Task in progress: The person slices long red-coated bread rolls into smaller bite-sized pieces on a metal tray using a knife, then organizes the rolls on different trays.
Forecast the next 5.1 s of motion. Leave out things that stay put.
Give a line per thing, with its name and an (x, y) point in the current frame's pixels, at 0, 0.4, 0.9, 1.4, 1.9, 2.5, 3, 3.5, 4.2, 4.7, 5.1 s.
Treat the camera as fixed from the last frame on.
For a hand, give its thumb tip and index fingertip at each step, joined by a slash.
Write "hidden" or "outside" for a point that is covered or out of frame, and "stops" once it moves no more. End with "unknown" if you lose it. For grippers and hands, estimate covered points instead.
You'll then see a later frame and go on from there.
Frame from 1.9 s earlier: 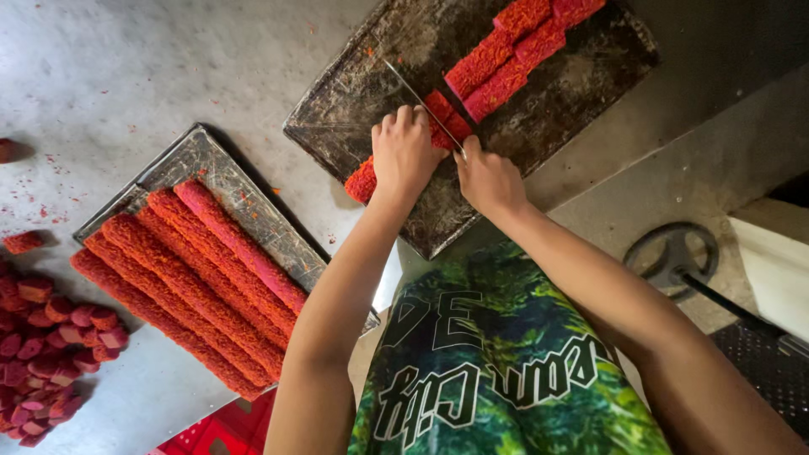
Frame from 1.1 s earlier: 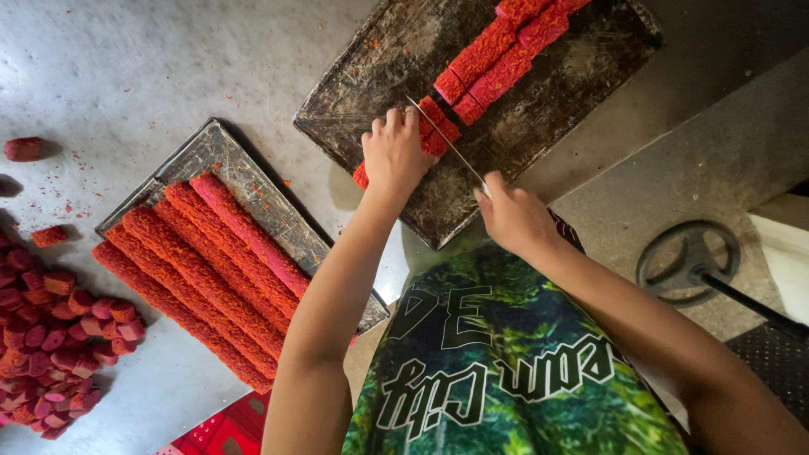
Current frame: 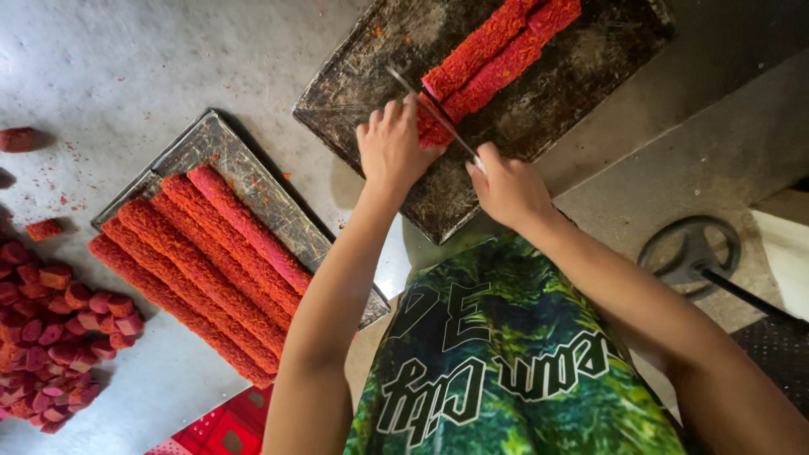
white-handled knife: (447, 129) (450, 141) (437, 126) (431, 123) (433, 130) (439, 149) (415, 127) (412, 129) (420, 160) (394, 137) (396, 136)
left hand: (440, 153)/(411, 97) (430, 159)/(406, 104) (436, 154)/(414, 109) (432, 144)/(409, 106) (426, 157)/(393, 101) (418, 158)/(389, 111) (419, 154)/(387, 104) (412, 166)/(370, 117) (409, 169)/(373, 126) (411, 169)/(373, 121) (412, 172)/(367, 120)
right hand: (470, 169)/(484, 165) (470, 179)/(485, 174) (459, 157)/(475, 155) (450, 156)/(464, 147) (457, 167)/(470, 162) (464, 184)/(477, 179) (439, 156)/(453, 146) (443, 163)/(452, 152) (455, 193)/(469, 186) (428, 170)/(440, 159) (429, 167)/(436, 156)

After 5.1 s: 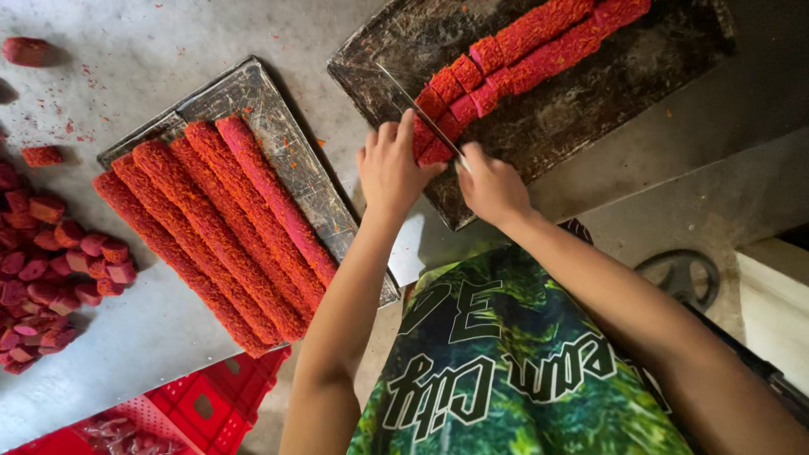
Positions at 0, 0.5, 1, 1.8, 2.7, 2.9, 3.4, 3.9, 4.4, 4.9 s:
white-handled knife: (437, 131) (449, 166) (447, 169) (445, 163) (482, 157) (726, 78) outside outside stops
dark worn metal tray: (526, 70) (526, 70) (526, 70) (526, 70) (526, 70) (526, 70) (526, 70) (482, 79) (317, 233) (196, 307)
pair of sliced red bread rolls: (523, 61) (523, 61) (523, 61) (523, 61) (523, 61) (523, 61) (523, 61) (470, 87) (287, 265) (127, 409)
left hand: (440, 170)/(407, 110) (437, 177)/(396, 123) (434, 173)/(398, 124) (433, 174)/(401, 131) (442, 171)/(402, 111) (413, 164)/(382, 122) (415, 184)/(384, 182) (401, 160)/(404, 170) (304, 211)/(317, 197) (172, 349)/(191, 334)
right hand: (458, 168)/(467, 159) (469, 198)/(479, 189) (468, 199)/(481, 195) (465, 196)/(481, 193) (503, 189)/(522, 188) (682, 115)/(700, 115) outside outside (737, 65)/outside (365, 213)/(345, 201)

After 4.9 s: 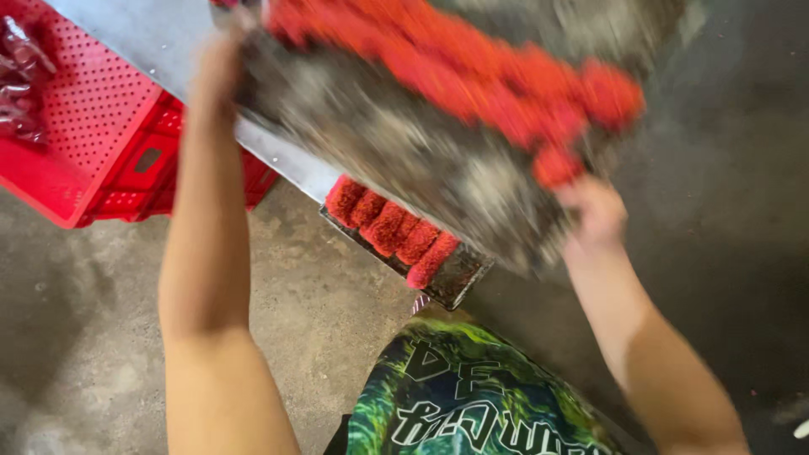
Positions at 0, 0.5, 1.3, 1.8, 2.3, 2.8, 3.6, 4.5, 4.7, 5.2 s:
dark worn metal tray: (461, 76) (387, 29) outside (731, 212) (684, 168) stops
long red-coated bread roll: (386, 225) (386, 225) (386, 225) (386, 225) (386, 225) (386, 225) (386, 225) (399, 87) (408, 87) (558, 135)
left hand: (240, 23)/(259, 39) (217, 155)/(220, 140) (554, 176)/(566, 151) (538, 211)/(536, 184) (532, 215)/(520, 200) (530, 227)/(514, 177) (371, 204)/(356, 177) (372, 221)/(349, 197) (374, 213)/(351, 190) (434, 193)/(444, 154)
right hand: (576, 191)/(561, 167) outside (736, 326)/(740, 328) (754, 308)/(757, 303) (775, 263)/(792, 246) (662, 223)/(699, 206) (446, 81)/(456, 82) (433, 56)/(447, 69) (442, 52)/(448, 57) (620, 132)/(613, 128)

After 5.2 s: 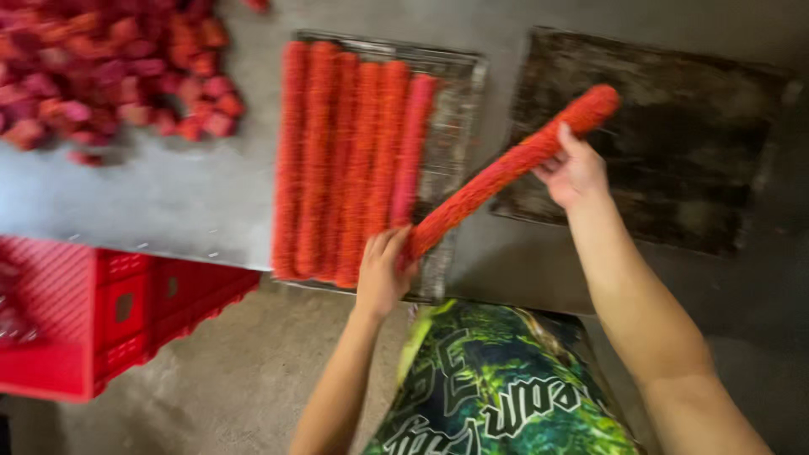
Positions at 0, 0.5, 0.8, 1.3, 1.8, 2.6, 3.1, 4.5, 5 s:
long red-coated bread roll: (506, 171) (632, 108) (639, 112) (639, 112) (639, 112) (639, 112) (639, 112) (627, 117) (625, 125)
long red-coated bread roll: (316, 159) (316, 159) (316, 159) (316, 159) (311, 169) (316, 174) (482, 226) (641, 171) (629, 148)
left hand: (413, 262)/(407, 225) (515, 113)/(537, 62) (487, 157)/(492, 104) (349, 261)/(320, 239) (332, 272)/(309, 254) (334, 275)/(303, 252) (395, 265)/(398, 231) (622, 117)/(636, 84) (617, 151)/(625, 89)
right hand: (564, 129)/(556, 124) (718, 124)/(693, 121) (664, 148)/(656, 155) (399, 152)/(402, 136) (328, 113)/(353, 112) (323, 119)/(331, 109) (530, 210)/(532, 209) (729, 143)/(728, 128) (731, 162)/(760, 149)

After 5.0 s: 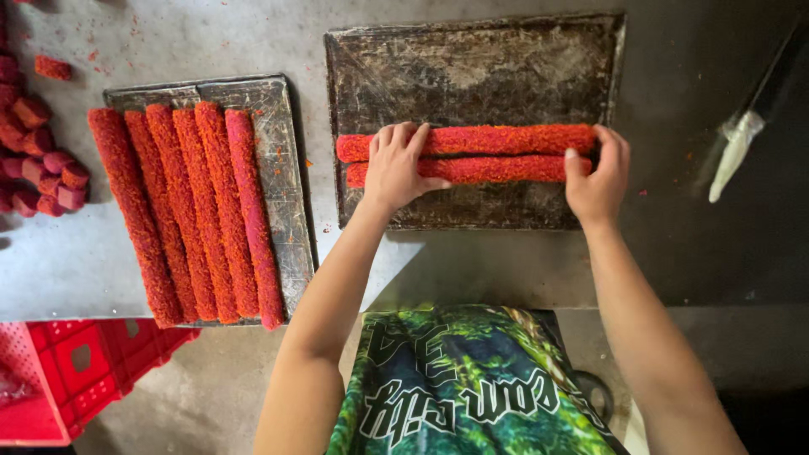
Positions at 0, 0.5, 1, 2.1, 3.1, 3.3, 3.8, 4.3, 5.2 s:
white-handled knife: (753, 114) (753, 114) (768, 119) (652, 194) (667, 187) (677, 180) (662, 151) (643, 153) (645, 172)
left hand: (445, 185)/(424, 125) (450, 185)/(438, 130) (445, 185)/(436, 130) (552, 180)/(580, 122) (548, 183)/(566, 133) (549, 180)/(564, 133) (555, 184)/(571, 142) (558, 185)/(575, 145) (532, 178)/(555, 127)
right hand: (573, 152)/(598, 129) (606, 165)/(618, 155) (704, 151)/(755, 141) (580, 219)/(593, 209) (571, 222)/(579, 222) (576, 218)/(583, 224) (572, 205)/(582, 206) (563, 205)/(573, 209) (555, 211)/(563, 215)

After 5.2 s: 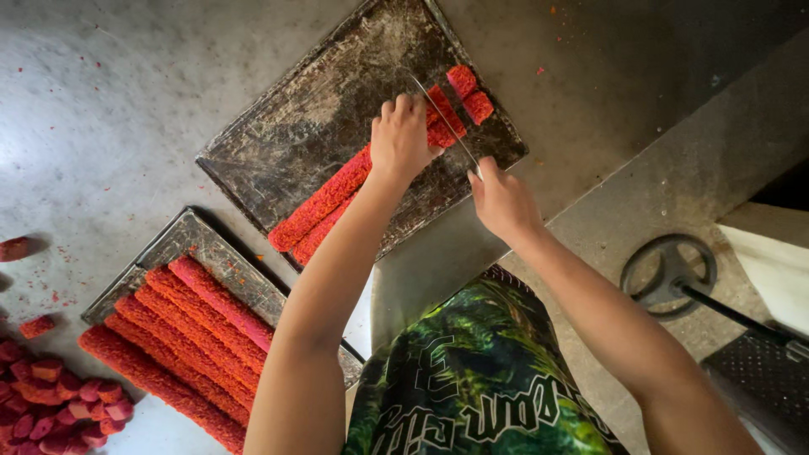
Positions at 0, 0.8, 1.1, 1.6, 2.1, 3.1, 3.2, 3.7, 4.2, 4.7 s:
white-handled knife: (459, 139) (453, 130) (458, 121) (455, 162) (451, 152) (433, 158) (433, 161) (430, 153) (431, 146) (433, 187)
long red-coated bread roll: (358, 171) (358, 171) (358, 192) (346, 209) (346, 209) (346, 209) (346, 209) (346, 209) (347, 214) (350, 217)
long red-coated bread roll: (375, 191) (375, 191) (375, 212) (372, 219) (372, 219) hidden hidden hidden hidden hidden
left hand: (437, 155)/(417, 98) (441, 150)/(433, 116) (448, 163)/(421, 106) (435, 169)/(409, 121) (441, 172)/(419, 131) (416, 174)/(387, 128) (415, 174)/(387, 134) (430, 181)/(403, 141) (419, 185)/(380, 135) (410, 193)/(381, 153)
right hand: (470, 176)/(482, 173) (469, 171)/(482, 170) (469, 154)/(482, 152) (470, 198)/(484, 194) (467, 186)/(481, 177) (453, 192)/(466, 187) (451, 192)/(466, 187) (451, 175)/(463, 172) (453, 174)/(467, 172) (452, 215)/(467, 211)

